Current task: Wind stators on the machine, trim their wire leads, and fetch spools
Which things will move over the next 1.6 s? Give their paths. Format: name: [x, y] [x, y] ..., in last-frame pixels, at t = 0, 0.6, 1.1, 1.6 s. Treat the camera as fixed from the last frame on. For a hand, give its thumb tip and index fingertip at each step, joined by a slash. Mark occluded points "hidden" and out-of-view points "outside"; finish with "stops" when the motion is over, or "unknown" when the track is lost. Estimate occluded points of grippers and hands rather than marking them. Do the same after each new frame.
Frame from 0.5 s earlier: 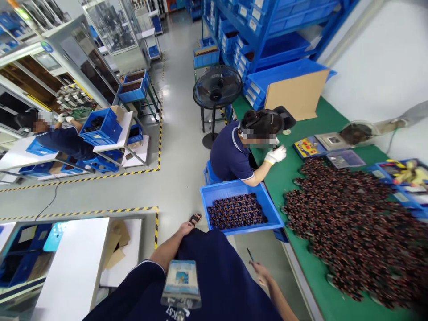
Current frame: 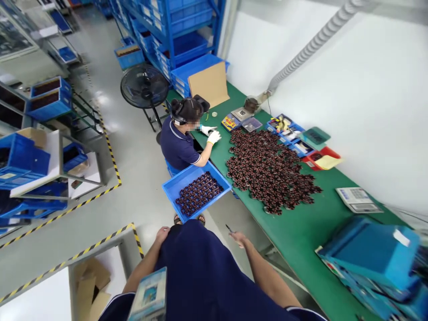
blue plastic tray of stators: [197, 192] [197, 192] [195, 184] [196, 182]
dark-handled wire cutters: [230, 230] [222, 219] [221, 173] [215, 173]
left hand: [172, 228]/[170, 228] [174, 206]/[172, 209] [175, 204]/[174, 206] [179, 206]/[176, 208]
right hand: [226, 234]/[230, 235] [217, 223]/[222, 223] [218, 178]/[221, 176] [218, 175]/[218, 173]

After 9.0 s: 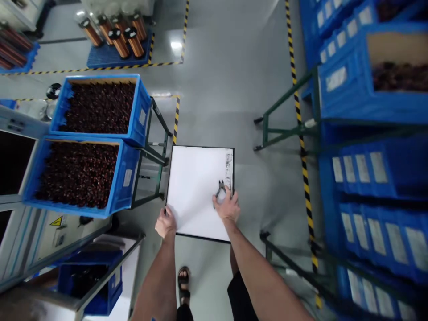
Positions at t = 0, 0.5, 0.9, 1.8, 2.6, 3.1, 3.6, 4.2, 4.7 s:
white-topped cart with green frame: [200, 192] [193, 96] [178, 47] [102, 5] [33, 12] outside outside outside outside
dark-handled wire cutters: [221, 189] [217, 113] [200, 71] [131, 34] [72, 37] [42, 41] [14, 50] outside outside
left hand: [166, 207]/[166, 211] [173, 141]/[173, 148] [169, 103]/[169, 111] [125, 59]/[130, 68] [74, 58]/[80, 64] [41, 62]/[48, 67] [13, 71]/[20, 76] outside outside
right hand: [215, 196]/[227, 188] [212, 120]/[220, 112] [199, 77]/[202, 69] [133, 37]/[131, 31] [74, 38]/[73, 35] [43, 43]/[42, 40] [15, 52]/[16, 49] outside outside

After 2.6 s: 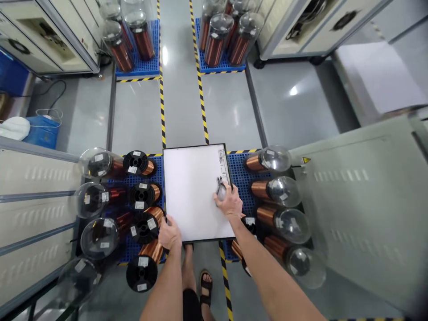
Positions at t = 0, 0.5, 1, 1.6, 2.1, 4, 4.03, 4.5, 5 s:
white-topped cart with green frame: [198, 192] [196, 114] [182, 61] [174, 17] outside outside stops
dark-handled wire cutters: [221, 185] [215, 115] [199, 64] [192, 23] outside hidden hidden outside outside
left hand: [168, 216]/[166, 218] [168, 140]/[167, 146] [157, 88]/[157, 96] [154, 43]/[155, 53] [155, 16]/[154, 26] outside outside outside outside
right hand: [217, 193]/[226, 183] [210, 121]/[219, 115] [195, 72]/[203, 68] [187, 30]/[195, 27] [184, 3]/[192, 0] unknown

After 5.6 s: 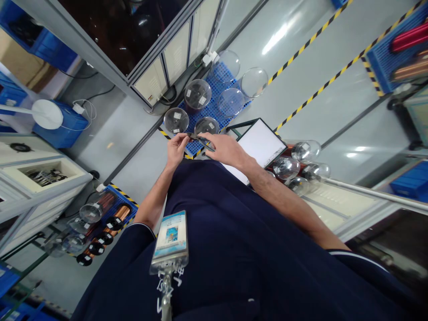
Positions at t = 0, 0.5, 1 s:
dark-handled wire cutters: [203, 140] [250, 155] [255, 155]
left hand: [189, 136]/[190, 137] [170, 153]/[166, 156] [166, 170]/[162, 174]
right hand: [206, 150]/[197, 137] [242, 157]/[247, 153] [233, 158]/[243, 157]

